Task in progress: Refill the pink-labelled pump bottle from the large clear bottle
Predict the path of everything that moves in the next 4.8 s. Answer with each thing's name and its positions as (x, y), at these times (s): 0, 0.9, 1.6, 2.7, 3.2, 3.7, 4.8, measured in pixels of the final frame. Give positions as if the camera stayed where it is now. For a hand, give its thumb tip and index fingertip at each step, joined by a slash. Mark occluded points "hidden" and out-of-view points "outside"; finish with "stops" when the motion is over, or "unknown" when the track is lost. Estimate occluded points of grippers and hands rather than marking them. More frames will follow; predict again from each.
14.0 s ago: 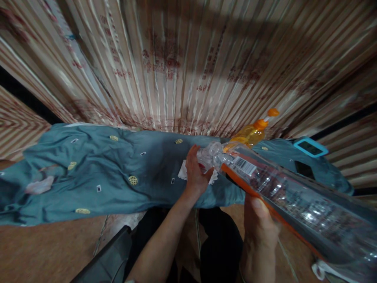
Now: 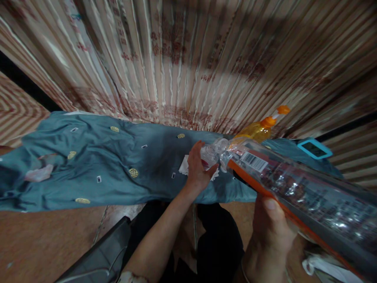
large clear bottle with orange-edged label: (310, 199) (310, 198) (311, 196) (311, 190) (311, 193) stops
right hand: (263, 191)/(283, 177) (263, 193)/(280, 177) (261, 193)/(278, 178) (263, 189)/(272, 176) (263, 191)/(278, 171) (264, 190)/(269, 175) (263, 194)/(271, 177)

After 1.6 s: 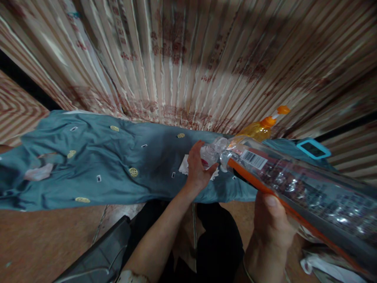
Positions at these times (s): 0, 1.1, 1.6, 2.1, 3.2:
right hand: (260, 191)/(277, 177) (263, 188)/(271, 175) (262, 190)/(277, 170) (263, 189)/(269, 174) (263, 192)/(270, 176)

